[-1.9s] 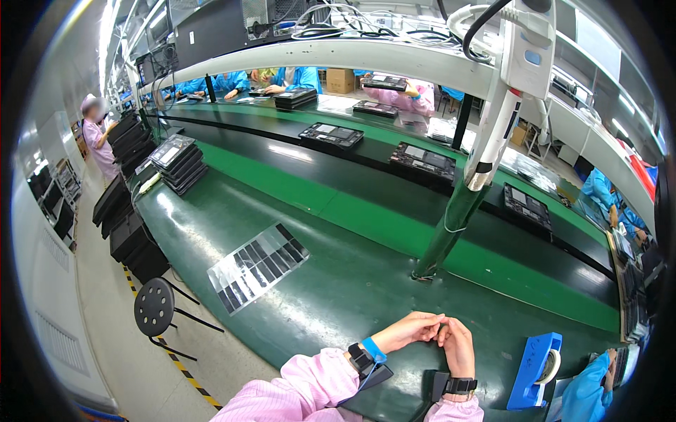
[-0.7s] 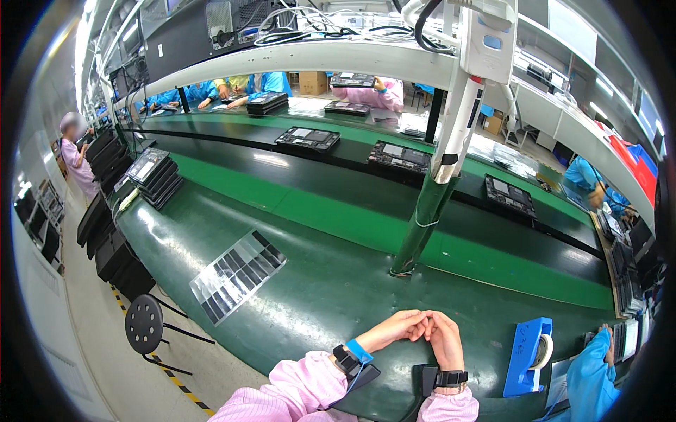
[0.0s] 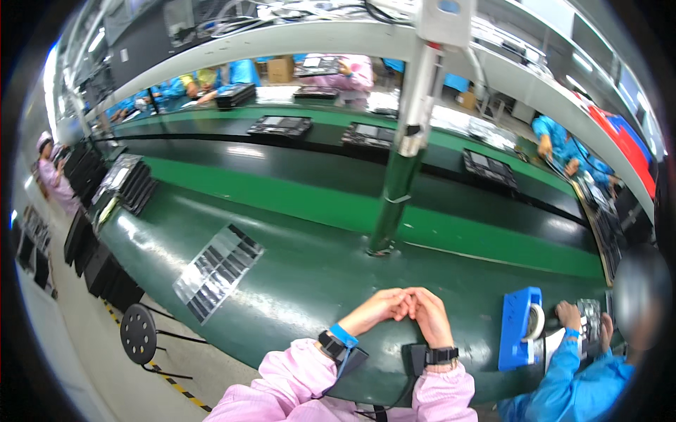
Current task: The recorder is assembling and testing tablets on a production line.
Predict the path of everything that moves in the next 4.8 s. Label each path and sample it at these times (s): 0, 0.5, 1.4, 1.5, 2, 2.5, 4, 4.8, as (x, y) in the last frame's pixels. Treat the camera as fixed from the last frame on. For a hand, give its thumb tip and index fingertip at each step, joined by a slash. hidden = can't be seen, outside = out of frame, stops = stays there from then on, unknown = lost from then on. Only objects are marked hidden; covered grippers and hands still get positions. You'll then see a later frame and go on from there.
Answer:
small piece of white tape: hidden hidden hidden hidden hidden hidden (524, 357) (512, 377)
left hand: (405, 293)/(411, 304) (402, 291)/(408, 301) (386, 282)/(392, 290) (387, 282)/(393, 289) (389, 282)/(395, 290) (390, 283)/(395, 291) (386, 280)/(392, 287) (440, 280)/(442, 288)
right hand: (419, 291)/(406, 293) (416, 290)/(403, 290) (476, 350)/(465, 347) (512, 358)/(507, 354) (529, 348)/(531, 350) (538, 342)/(536, 344) (523, 362)/(520, 361) (513, 379)/(516, 375)

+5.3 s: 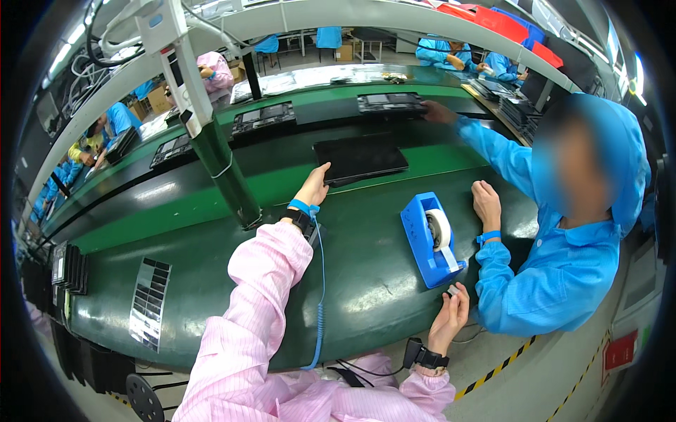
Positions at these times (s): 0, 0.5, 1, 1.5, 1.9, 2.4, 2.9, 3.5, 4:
black Acer tablet: (360, 157) (365, 161) (358, 155) (317, 220) (276, 288) (286, 297) (279, 305) (297, 290) (324, 288)
dark gray foam pad: hidden hidden hidden (342, 242) hidden hidden hidden hidden (322, 299)
small piece of white tape: (452, 290) (456, 292) (454, 288) (474, 287) (422, 273) (392, 267) (374, 259) (411, 241) hidden
left hand: (331, 164)/(332, 165) (336, 159)/(326, 170) (350, 157)/(347, 160) (298, 219)/(299, 213) (271, 305)/(271, 288) (266, 301)/(251, 295) (262, 302)/(254, 297) (251, 294)/(237, 267) (273, 312)/(263, 297)
right hand: (456, 298)/(457, 290) (460, 297)/(460, 290) (458, 295)/(457, 287) (471, 297)/(475, 286) (421, 298)/(426, 273) (368, 303)/(397, 268) (359, 297)/(384, 259) (391, 270)/(413, 242) (409, 268)/(433, 240)

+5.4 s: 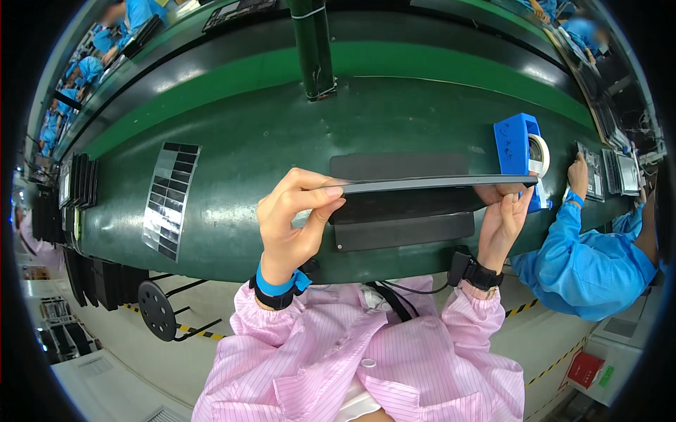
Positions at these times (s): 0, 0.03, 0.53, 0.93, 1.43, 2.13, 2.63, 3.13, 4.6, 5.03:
small piece of white tape: hidden hidden hidden (545, 210) (554, 201) (541, 211) (526, 198) (524, 189) (527, 196) (528, 189)
right hand: (510, 195)/(532, 168) (510, 195)/(531, 169) (512, 199)/(530, 170) (552, 213)/(552, 205) (553, 216)/(556, 197) (549, 211)/(553, 210) (528, 198)/(535, 197) (519, 192)/(531, 188) (511, 199)/(531, 170) (532, 199)/(544, 177)

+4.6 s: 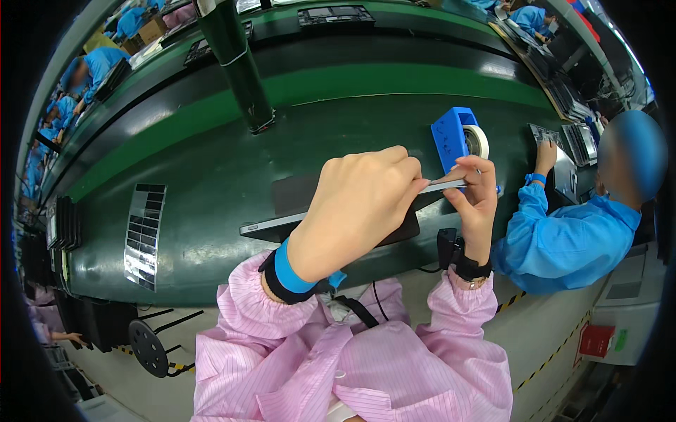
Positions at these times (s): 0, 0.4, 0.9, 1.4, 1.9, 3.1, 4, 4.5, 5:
small piece of white tape: (461, 184) (456, 176) (461, 184) (461, 185) (462, 186) (450, 184) (445, 187) (454, 185) (457, 187)
left hand: (418, 186)/(406, 181) (416, 179)/(403, 180) (422, 197)/(410, 190) (420, 206)/(417, 195) (415, 197)/(411, 185) (421, 200)/(435, 180) (420, 201)/(421, 186) stops
right hand: (443, 190)/(460, 157) (463, 185)/(473, 160) (469, 171)/(464, 173) (432, 168)/(426, 175) (476, 207)/(459, 205) (468, 197)/(450, 190) (451, 196)/(449, 182) (448, 190)/(449, 181) (465, 170)/(451, 178)

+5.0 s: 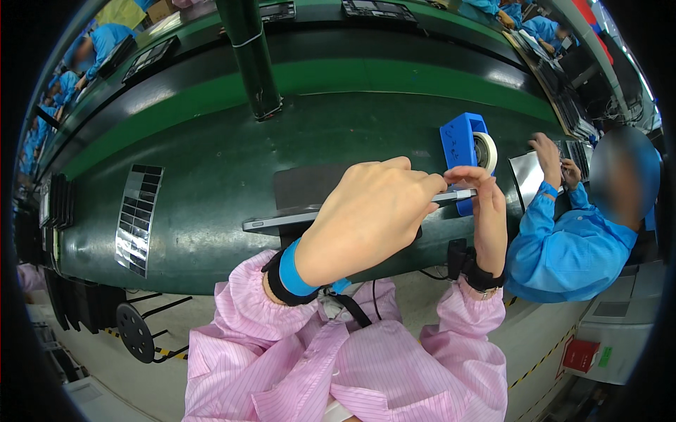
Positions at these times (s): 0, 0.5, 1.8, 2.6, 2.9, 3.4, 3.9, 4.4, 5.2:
black Acer tablet: (359, 211) (361, 228) (362, 219) (370, 219) (363, 210) (349, 186) (357, 218) (355, 196) (362, 191)
small piece of white tape: (464, 194) (466, 212) (465, 202) (472, 205) (468, 192) (410, 139) hidden hidden hidden
left hand: (429, 208)/(433, 192) (429, 228)/(441, 194) (423, 216)/(440, 180) (318, 282)/(298, 176) (293, 242)/(290, 223) (286, 199)/(284, 172) (260, 195)/(297, 215) (254, 186)/(261, 184) (302, 220)/(295, 213)
right hand: (473, 178)/(458, 184) (474, 186)/(468, 196) (495, 187)/(474, 177) (459, 207)/(470, 196) (458, 199)/(469, 170) (442, 193)/(446, 166) (472, 215)/(459, 203) (471, 188)/(464, 188) (474, 183)/(468, 166)

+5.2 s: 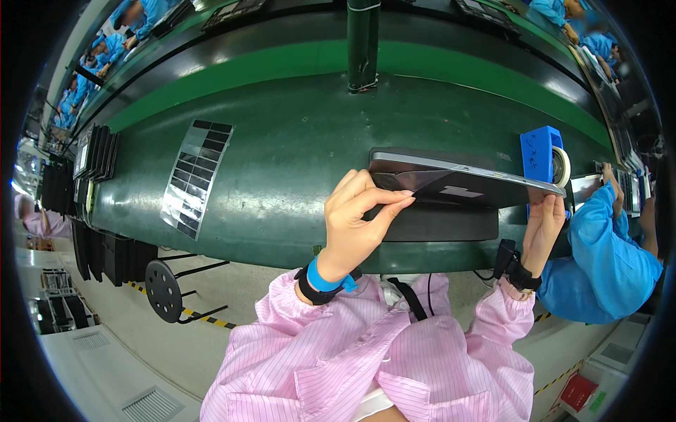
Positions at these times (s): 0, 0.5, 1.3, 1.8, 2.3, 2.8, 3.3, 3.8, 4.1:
small piece of white tape: hidden hidden hidden (554, 203) (561, 209) (553, 225) (551, 219) (556, 233) (556, 221)
left hand: (404, 201)/(402, 193) (382, 203)/(389, 205) (382, 172)/(378, 165) (374, 176)/(367, 175) (374, 172)/(365, 175) (369, 173)/(363, 174) (368, 172)/(362, 173) (373, 174)/(364, 175) (377, 171)/(368, 173)
right hand: (550, 194)/(546, 178) (549, 196)/(545, 183) (550, 196)/(542, 185) (558, 205)/(559, 209) (564, 210)/(562, 210) (558, 224)/(557, 225) (548, 225)/(548, 222) (555, 238)/(553, 236) (565, 227)/(562, 223)

